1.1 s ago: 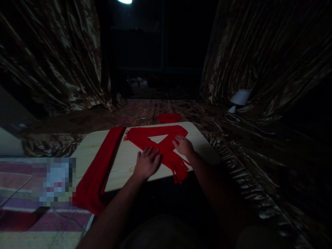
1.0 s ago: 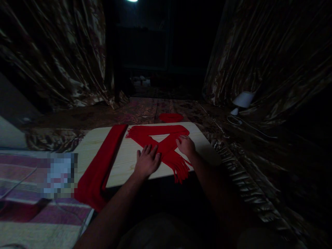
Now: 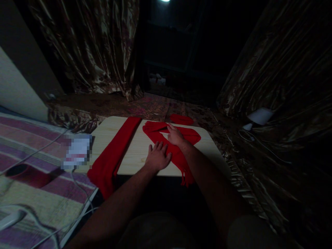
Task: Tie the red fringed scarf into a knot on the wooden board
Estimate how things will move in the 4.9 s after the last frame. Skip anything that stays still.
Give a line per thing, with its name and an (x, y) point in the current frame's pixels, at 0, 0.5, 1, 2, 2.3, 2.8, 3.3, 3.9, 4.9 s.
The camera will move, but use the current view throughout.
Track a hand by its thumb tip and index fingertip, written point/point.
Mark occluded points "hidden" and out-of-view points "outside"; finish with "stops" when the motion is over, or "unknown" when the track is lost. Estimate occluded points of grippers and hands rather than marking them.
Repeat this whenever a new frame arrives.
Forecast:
red fringed scarf: (170, 144) (175, 146) (176, 146) stops
right hand: (169, 135)/(166, 126) (197, 127)/(203, 116) (219, 130)/(228, 121) (201, 142)/(200, 138) (206, 132)/(205, 132) (211, 131)/(209, 128) unknown

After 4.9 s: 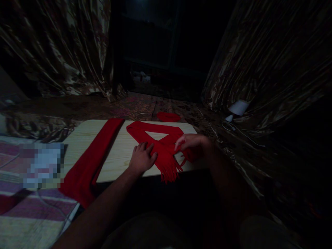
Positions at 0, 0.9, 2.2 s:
red fringed scarf: (162, 145) (158, 143) (152, 141)
left hand: (156, 152)/(153, 144) (156, 151)/(153, 154) (159, 161)/(160, 155)
right hand: (182, 151)/(176, 151) (142, 138)/(147, 137) (140, 115)/(140, 117)

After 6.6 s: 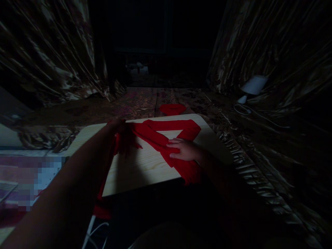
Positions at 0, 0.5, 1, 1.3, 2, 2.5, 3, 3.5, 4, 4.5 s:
red fringed scarf: (164, 144) (164, 144) (164, 141) (170, 145) (170, 146) (171, 145) (170, 146) (173, 144) stops
right hand: (170, 157)/(167, 146) (166, 154)/(164, 144) (165, 146)/(164, 138) (190, 130)/(188, 132) (190, 130)/(191, 137) (189, 131)/(193, 138) (172, 165)/(179, 163) (183, 166)/(179, 167) (190, 169)/(184, 171) (188, 151)/(188, 153)

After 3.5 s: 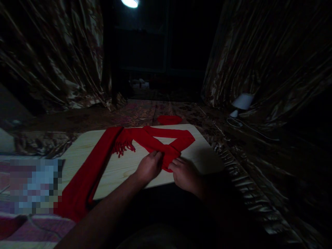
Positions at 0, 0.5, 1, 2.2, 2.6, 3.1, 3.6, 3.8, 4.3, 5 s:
red fringed scarf: (167, 150) (168, 151) (168, 151) (172, 146) (173, 146) (169, 147) stops
left hand: (158, 161)/(162, 160) (157, 161)/(160, 157) (159, 157)/(158, 150) (171, 153)/(169, 147) (171, 154)/(168, 146) (155, 146)/(154, 140) (136, 145)/(133, 143) stops
right hand: (175, 171)/(172, 172) (182, 174)/(176, 176) (181, 157)/(181, 159) (183, 138)/(183, 135) stops

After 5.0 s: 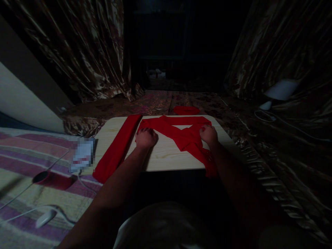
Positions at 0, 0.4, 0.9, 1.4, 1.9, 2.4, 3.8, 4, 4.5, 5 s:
left hand: (154, 132)/(153, 131) (146, 129)/(142, 123) (139, 128)/(135, 126) (150, 132)/(146, 133) (138, 128)/(136, 127) (138, 127)/(136, 124) (157, 155)/(155, 153) (160, 155)/(159, 153) stops
right hand: (202, 129)/(202, 127) (202, 129)/(202, 128) (202, 129)/(202, 128) (202, 129)/(202, 128) (202, 129)/(202, 128) (202, 129)/(202, 128) (204, 146)/(206, 147) (203, 155)/(205, 154) (199, 155)/(202, 151) (195, 152)/(197, 153)

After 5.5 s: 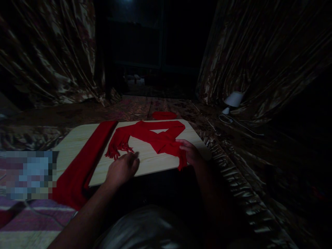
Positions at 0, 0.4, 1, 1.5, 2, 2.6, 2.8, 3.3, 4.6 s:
left hand: (137, 160)/(136, 156) (164, 158)/(165, 150) (163, 151)/(166, 148) (162, 150)/(165, 148) (161, 151)/(165, 150) (156, 157)/(158, 158) (145, 158)/(148, 159) (165, 147)/(166, 138) (163, 142)/(164, 138)
right hand: (180, 147)/(177, 142) (178, 148)/(176, 146) (179, 148)/(177, 147) (174, 149)/(171, 145) (172, 158)/(169, 154) (189, 150)/(186, 149) (186, 141)/(185, 141) (173, 139)/(174, 138) (171, 138)/(173, 137)

